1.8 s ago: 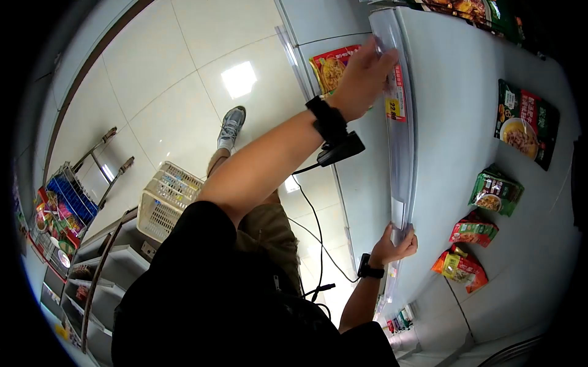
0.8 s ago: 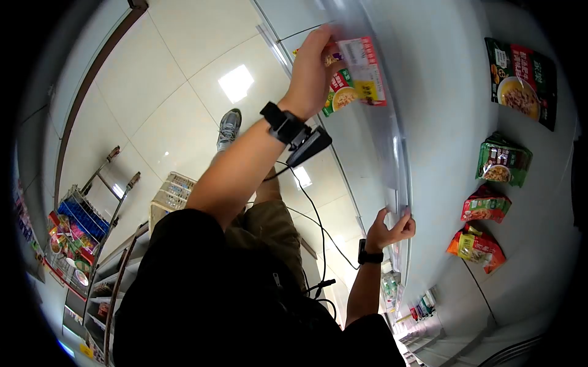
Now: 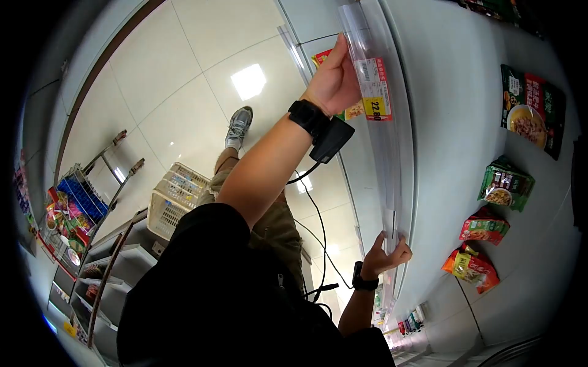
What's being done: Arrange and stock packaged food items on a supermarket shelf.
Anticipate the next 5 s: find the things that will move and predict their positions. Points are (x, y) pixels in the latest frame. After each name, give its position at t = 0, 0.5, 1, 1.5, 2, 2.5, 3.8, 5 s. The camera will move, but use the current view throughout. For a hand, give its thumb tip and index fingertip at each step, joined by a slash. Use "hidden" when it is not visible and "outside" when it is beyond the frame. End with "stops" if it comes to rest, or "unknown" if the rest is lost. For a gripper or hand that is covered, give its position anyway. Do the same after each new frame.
clear plastic price label strip: (390, 170) (402, 169) (370, 176) (369, 185) (380, 186) (389, 180) (407, 168) (407, 184)
left hand: (334, 32)/(372, 36) (362, 30)/(370, 33) (356, 82)/(357, 62) (348, 92)/(353, 81) (370, 95)/(380, 78) (382, 65)/(383, 56) (385, 53)/(389, 49) (406, 59)/(394, 46)
right hand: (388, 234)/(401, 231) (391, 231)/(409, 227) (377, 226)/(398, 222) (366, 249)/(361, 244) (382, 249)/(385, 237) (386, 241)/(385, 235) (408, 238)/(404, 224) (404, 231)/(407, 225)

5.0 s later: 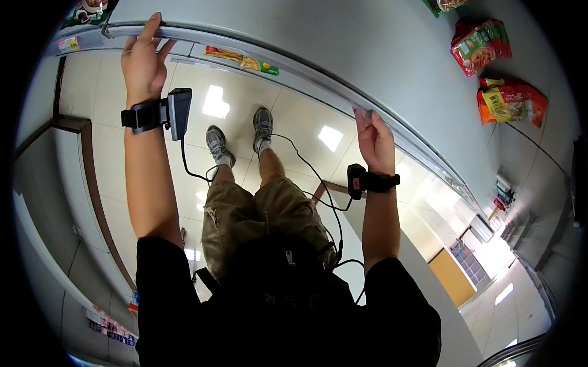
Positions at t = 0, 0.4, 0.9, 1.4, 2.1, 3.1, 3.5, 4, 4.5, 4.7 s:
clear plastic price label strip: (299, 71) (306, 71) (305, 73) (299, 72) (351, 100) (339, 97) (343, 91) (327, 87) (281, 61) (283, 59)
left hand: (158, 19)/(155, 20) (158, 16)/(156, 18) (160, 14)/(156, 18) (158, 14)/(160, 13) (152, 16)/(155, 12) (156, 17)/(158, 21) (154, 14)/(160, 11) (165, 17)/(173, 17) (124, 16)/(131, 20) (132, 14)/(134, 19)
right hand: (375, 113)/(374, 105) (394, 113)/(381, 109) (391, 113)/(384, 111) (390, 112)/(384, 113) (431, 144)/(422, 138) (424, 139)/(415, 135) (431, 141)/(425, 136) (418, 136)/(413, 137) stops

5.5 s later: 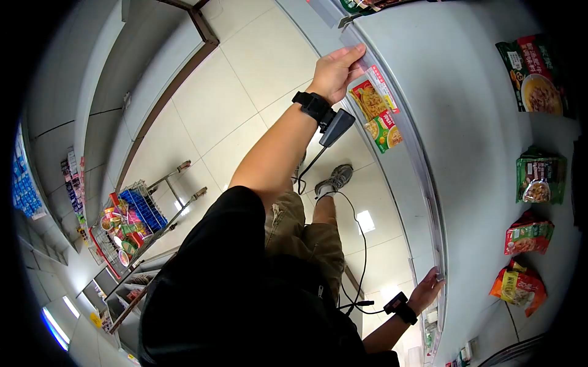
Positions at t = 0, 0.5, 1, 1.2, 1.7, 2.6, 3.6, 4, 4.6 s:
clear plastic price label strip: (421, 165) (420, 164) (424, 178) (425, 180) (425, 186) (433, 202) (429, 202) (432, 207) (409, 218)
left hand: (361, 46)/(365, 48) (367, 41)/(373, 47) (386, 53)/(360, 46) (387, 55)/(348, 45) (401, 74)/(359, 49) (414, 100)/(361, 62) (412, 100)/(368, 61) (420, 111)/(389, 75) (256, 107)/(376, 137)
right hand: (446, 279)/(442, 269) (448, 278)/(442, 267) (449, 276)/(443, 269) (451, 275)/(442, 268) (448, 277)/(442, 269) (449, 275)/(445, 267) (452, 276)/(446, 267) (448, 278)/(443, 270) (430, 276)/(421, 275)

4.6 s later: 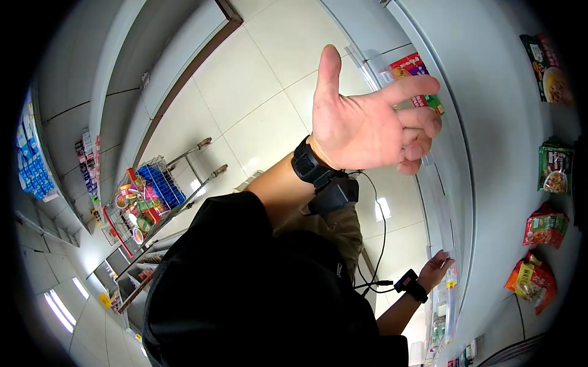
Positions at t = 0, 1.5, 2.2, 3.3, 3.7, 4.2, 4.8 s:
clear plastic price label strip: (437, 197) (423, 205) (420, 208) (424, 221) (405, 180) (338, 104) (338, 104)
left hand: (322, 49)/(443, 82) (275, 58)/(313, 114) (267, 59)/(309, 103) (260, 47)/(299, 100) (287, 21)/(300, 66) (213, 9)/(212, 44) (52, 123)/(64, 139)
right hand: (455, 258)/(447, 256) (437, 252)/(432, 246) (438, 247)/(431, 243) (437, 241)/(431, 237) (432, 236)/(426, 233) (395, 230)/(390, 228) (435, 264)/(428, 266)

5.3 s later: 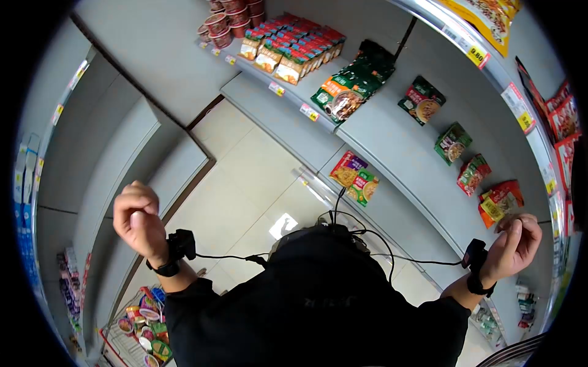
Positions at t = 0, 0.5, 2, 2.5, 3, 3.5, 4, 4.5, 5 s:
left hand: (141, 209)/(149, 197) (155, 199)/(159, 203) (175, 224)/(175, 226) (64, 154)/(62, 155) (78, 66)/(85, 46) (72, 81)/(75, 67) (61, 92)/(61, 81) (125, 67)/(125, 68) (135, 72)/(136, 73)
right hand: (515, 218)/(520, 215) (477, 178)/(480, 172) (362, 252)/(366, 250) (399, 46)/(401, 47) outside (84, 43)/(82, 33) (67, 58)/(65, 52) (221, 43)/(225, 42) (250, 57)/(259, 52)

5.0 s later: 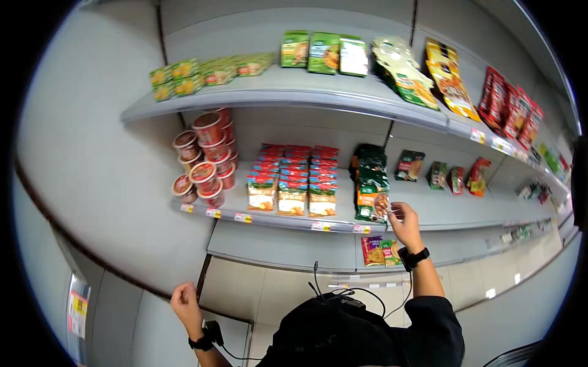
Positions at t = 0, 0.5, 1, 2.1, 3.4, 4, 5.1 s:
left hand: (192, 283)/(193, 283) (239, 259)/(240, 259) (308, 234)/(303, 246) (341, 217)/(391, 222) (330, 245)/(358, 236) (323, 248)/(371, 246) (236, 269)/(241, 270)
right hand: (391, 211)/(394, 204) (414, 239)/(418, 232) (446, 240)/(446, 244) (414, 229)/(413, 227) (348, 248)/(335, 241) (341, 253)/(333, 246) (334, 223)/(340, 217)

